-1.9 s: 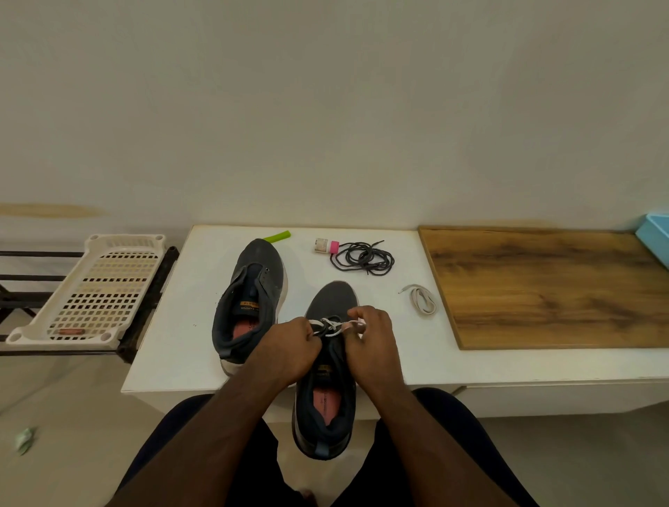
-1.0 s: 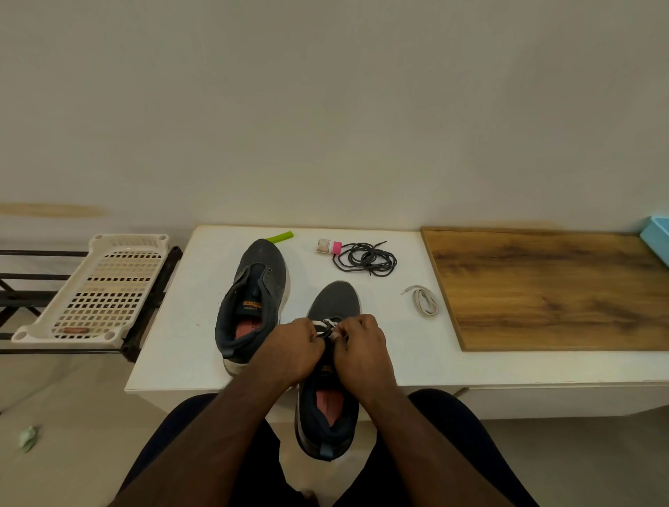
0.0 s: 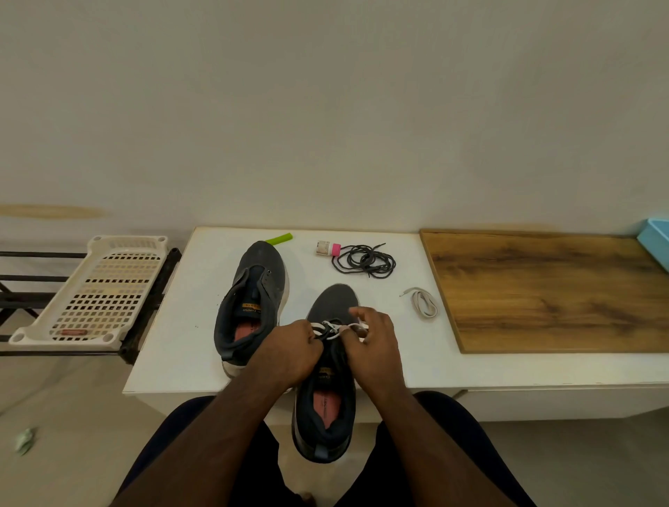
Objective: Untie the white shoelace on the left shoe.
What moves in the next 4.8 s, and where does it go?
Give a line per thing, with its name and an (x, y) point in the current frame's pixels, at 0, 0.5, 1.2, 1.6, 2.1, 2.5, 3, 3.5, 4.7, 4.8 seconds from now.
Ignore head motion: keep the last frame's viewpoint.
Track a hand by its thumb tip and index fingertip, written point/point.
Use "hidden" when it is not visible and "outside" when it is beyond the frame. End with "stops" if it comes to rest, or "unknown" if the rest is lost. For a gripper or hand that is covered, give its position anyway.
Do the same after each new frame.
left hand: (317, 336)/(310, 346) (318, 336)/(311, 346) (317, 337)/(310, 347) (319, 338)/(310, 344) (316, 345)/(307, 342) (316, 353)/(314, 340) (337, 329)/(338, 325) (316, 317)/(322, 311) (295, 308)/(295, 312) (295, 311)/(295, 305)
right hand: (349, 329)/(347, 316) (364, 326)/(356, 327) (338, 335)/(337, 338) (377, 322)/(374, 314) (346, 348)/(355, 341) (360, 354)/(364, 350) (352, 346)/(359, 345) stops

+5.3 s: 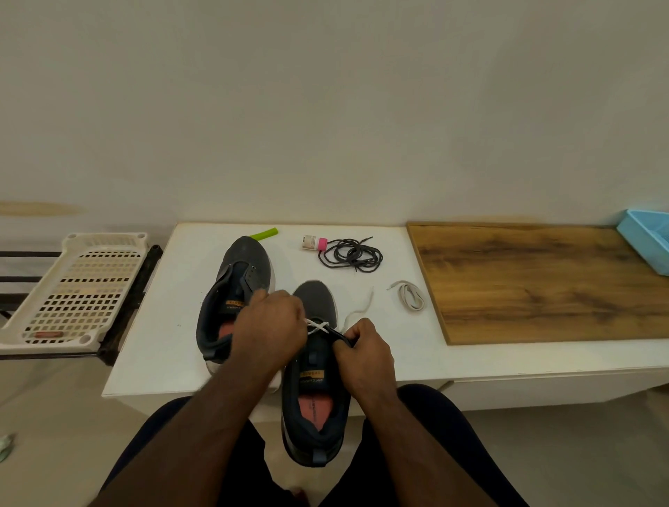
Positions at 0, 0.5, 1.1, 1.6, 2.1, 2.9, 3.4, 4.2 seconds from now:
left hand: (296, 312)/(295, 317) (322, 325)/(315, 324) (316, 327)/(316, 318) (293, 316)/(291, 306) (279, 306)/(279, 311) (306, 322)/(306, 310) (287, 310)/(283, 313) (304, 332)/(297, 338)
right hand: (341, 342)/(346, 342) (338, 341)/(345, 342) (339, 342)/(346, 342) (340, 342)/(346, 341) (341, 343)/(346, 342) (339, 343)/(345, 341) (348, 343)/(353, 341) (324, 329)/(315, 325)

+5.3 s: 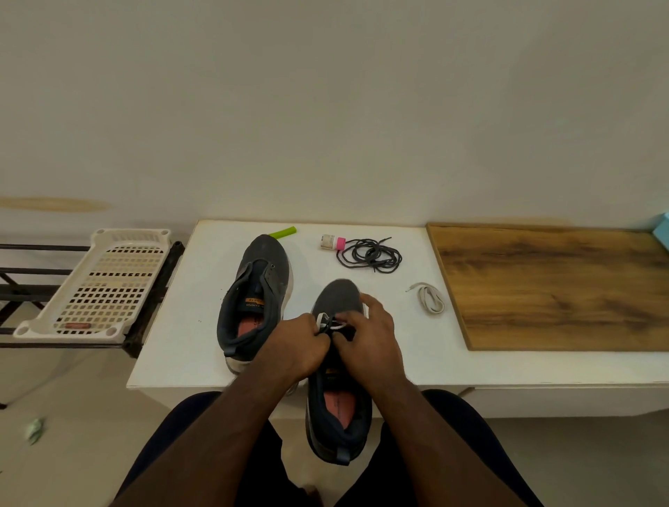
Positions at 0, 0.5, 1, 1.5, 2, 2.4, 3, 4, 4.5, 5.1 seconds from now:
white shoelace: (330, 322) (332, 321) (334, 321) (335, 322) (323, 321) (326, 322) (326, 321) (346, 316) (361, 319) (367, 311)
left hand: (322, 330)/(315, 338) (321, 329)/(314, 340) (321, 329)/(315, 339) (322, 329)/(316, 337) (323, 329)/(316, 339) (323, 330)/(318, 338) (323, 330)/(316, 337) (321, 329)/(316, 335) (349, 338)/(347, 315) (356, 349)/(356, 326)
right hand: (336, 332)/(335, 315) (340, 328)/(340, 309) (345, 328)/(343, 309) (345, 326)/(345, 310) (336, 332)/(332, 326) (339, 332)/(335, 318) (343, 324)/(341, 323) (369, 305)/(367, 309) (363, 323)/(356, 315) (380, 290)/(385, 280)

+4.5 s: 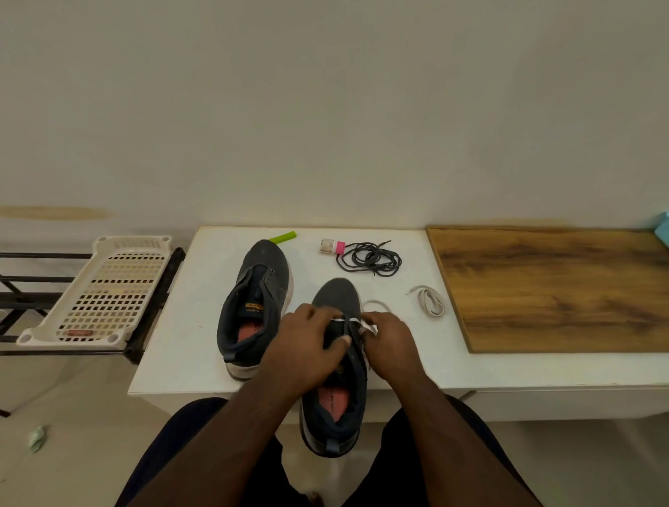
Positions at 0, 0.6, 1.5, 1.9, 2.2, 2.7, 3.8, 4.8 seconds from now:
white shoelace: (361, 323) (366, 315) (364, 321) (369, 315) (356, 321) (352, 312) (360, 311) (378, 315)
left hand: (349, 342)/(346, 319) (356, 353)/(356, 330) (357, 356)/(358, 336) (355, 353)/(355, 330) (354, 356)/(356, 332) (355, 356)/(356, 335) (356, 357)/(356, 336) (343, 347)/(345, 318)
right hand: (363, 327)/(356, 319) (379, 294)/(384, 284) (355, 318)/(352, 310) (391, 287)/(389, 286) (359, 320)/(355, 323) (352, 321)/(355, 306) (362, 315)/(355, 315) (400, 299)/(395, 283)

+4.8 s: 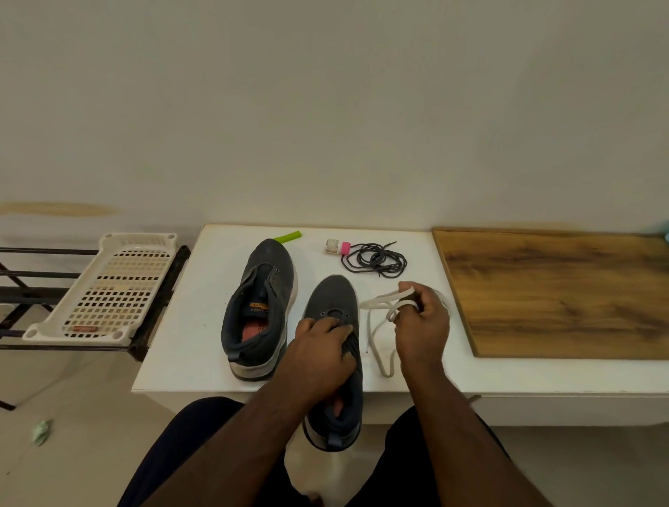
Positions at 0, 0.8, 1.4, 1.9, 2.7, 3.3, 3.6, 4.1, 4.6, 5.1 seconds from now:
white shoelace: (384, 317) (362, 314) (449, 419) (370, 396) (326, 394) (367, 357) (345, 382) (358, 389) (364, 346) (406, 337)
left hand: (347, 348)/(349, 319) (322, 301)/(319, 267) (395, 328)/(407, 307) (397, 341)/(414, 342) (352, 325)/(357, 348) (357, 359)/(359, 381) (332, 327)/(342, 345) (334, 332)/(344, 343) (347, 350)/(358, 352) (380, 380)/(386, 375)
right hand: (406, 301)/(401, 285) (395, 306)/(385, 303) (396, 305)/(397, 309) (388, 335)/(380, 366) (361, 327)/(345, 359) (385, 321)/(370, 323) (356, 355)/(325, 357) (355, 363)/(327, 381) (365, 334)/(347, 357) (416, 284)/(389, 286)

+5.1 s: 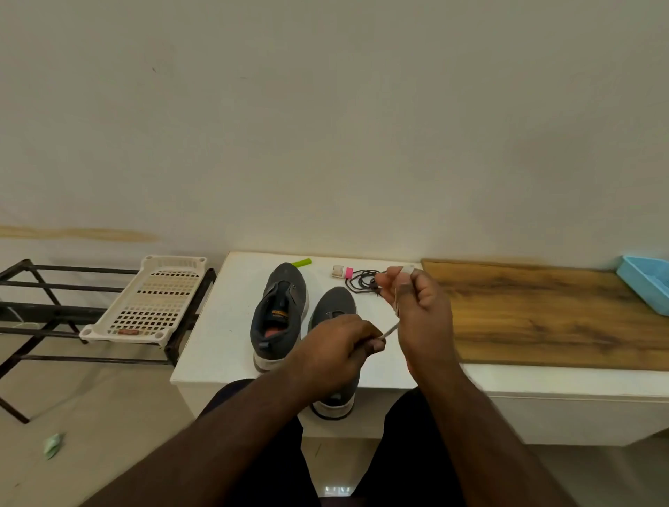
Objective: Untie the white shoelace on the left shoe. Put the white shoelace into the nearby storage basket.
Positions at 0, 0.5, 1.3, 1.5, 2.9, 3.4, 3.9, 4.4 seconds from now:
white shoelace: (398, 309) (378, 329) (366, 339) (370, 333) (398, 326) (397, 328) (383, 304) (248, 286)
coiled white shoelace: (426, 317) (426, 317) (426, 317) (426, 317) (425, 316) (420, 326) (403, 296) (271, 269)
left hand: (381, 338)/(385, 339) (352, 325)/(365, 328) (359, 318)/(372, 317) (361, 318)/(378, 320) (395, 307)/(386, 318) (393, 310)/(385, 320) (373, 284)/(369, 296) (233, 274)/(233, 288)
right hand: (405, 273)/(386, 275) (388, 294)/(365, 304) (370, 301)/(373, 343) (369, 299)/(377, 337) (437, 312)/(436, 308) (432, 318)/(429, 318) (410, 284)/(405, 287) (280, 259)/(274, 263)

